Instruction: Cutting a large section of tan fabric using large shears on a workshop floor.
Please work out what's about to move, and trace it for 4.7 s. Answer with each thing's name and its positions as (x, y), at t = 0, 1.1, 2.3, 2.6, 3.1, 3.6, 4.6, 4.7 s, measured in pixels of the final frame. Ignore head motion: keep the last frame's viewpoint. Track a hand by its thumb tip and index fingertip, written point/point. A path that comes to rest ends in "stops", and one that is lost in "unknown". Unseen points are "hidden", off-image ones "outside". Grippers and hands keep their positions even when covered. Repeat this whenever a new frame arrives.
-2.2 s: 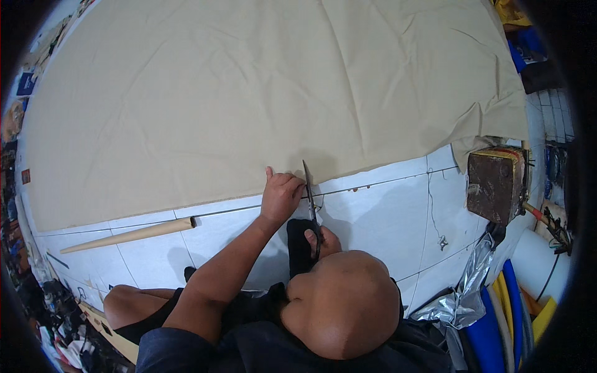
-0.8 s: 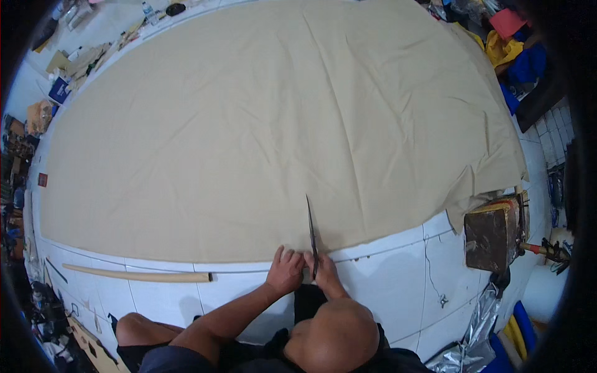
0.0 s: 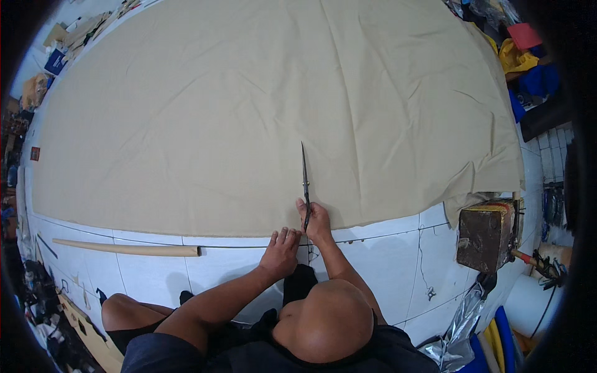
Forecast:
large black shears: (306, 186) (304, 134) (295, 100) (293, 88) (293, 76) (290, 64) stops
left hand: (293, 255)/(297, 233) (296, 263)/(298, 235) (298, 264)/(306, 240) (303, 267)/(306, 242) (301, 264)/(306, 243) (299, 199)/(295, 172) (290, 131)/(273, 109) (289, 132)/(273, 110)
right hand: (299, 202)/(304, 216) (297, 144)/(302, 163) (286, 104)/(293, 125) (285, 89)/(291, 110) (285, 75)/(292, 93) (287, 66)/(291, 81) (286, 71)/(289, 83) (286, 71)/(289, 83)

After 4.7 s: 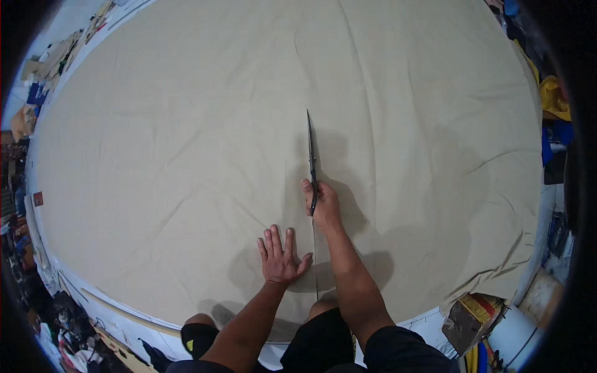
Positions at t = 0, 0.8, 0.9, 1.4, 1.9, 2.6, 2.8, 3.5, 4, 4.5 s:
large black shears: (312, 163) (304, 110) (303, 110) (299, 78) (303, 69) (295, 41) (295, 45) (290, 14) (291, 5) outside
left hand: (306, 256)/(286, 230) (308, 263)/(288, 239) (307, 264)/(286, 238) (306, 264)/(286, 238) (286, 208)/(270, 189) (274, 84)/(252, 68) (273, 86)/(251, 70) unknown
right hand: (302, 181)/(306, 194) (296, 123)/(303, 142) (296, 123)/(303, 142) (290, 85)/(297, 104) (292, 74)/(300, 94) (290, 48)/(294, 66) (287, 54)/(292, 75) (283, 17)/(287, 37) (282, 8)/(288, 23) outside/(290, 13)

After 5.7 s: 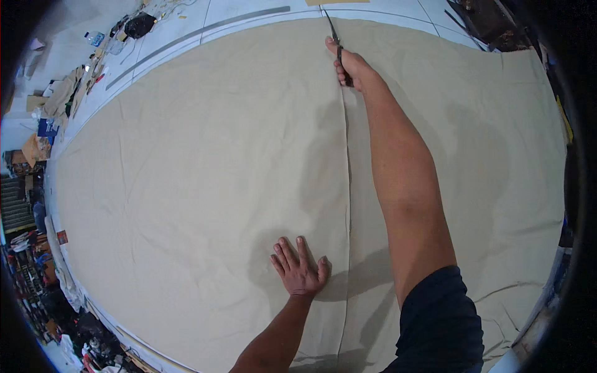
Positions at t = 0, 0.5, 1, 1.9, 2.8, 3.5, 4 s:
large black shears: (338, 47) (340, 46) (413, 299) outside outside outside outside
long tan fabric sheet: (462, 205) (462, 205) (462, 205) (462, 205) (462, 205) (474, 322) hidden
left hand: (322, 259)/(298, 239) (324, 259)/(300, 238) (329, 254)/(307, 232) (281, 364)/(279, 359) outside outside outside
right hand: (326, 45)/(337, 66) (328, 48)/(338, 69) (394, 299)/(409, 290) (385, 340)/(401, 333) outside (403, 372)/(408, 367) unknown

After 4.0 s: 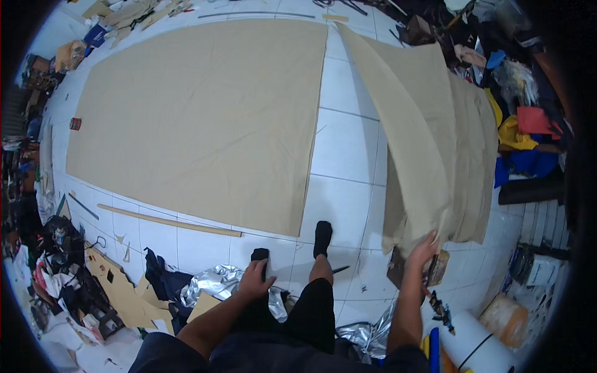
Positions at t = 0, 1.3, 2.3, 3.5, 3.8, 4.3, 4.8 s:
long tan fabric sheet: (434, 145) (418, 101) (158, 122) (69, 114) (44, 128) (42, 114) (48, 97)
left hand: (274, 276)/(266, 257) (175, 335)/(179, 337) (108, 322)/(108, 322) (45, 190)/(46, 190) (37, 154)/(38, 153) (46, 136)/(47, 137) (54, 103)/(55, 103)
right hand: (434, 232)/(437, 232) (421, 105)/(425, 118) (116, 80)/(128, 83) (54, 150)/(54, 150) (43, 148)/(45, 151) (48, 124)/(49, 124) (54, 115)/(54, 116)

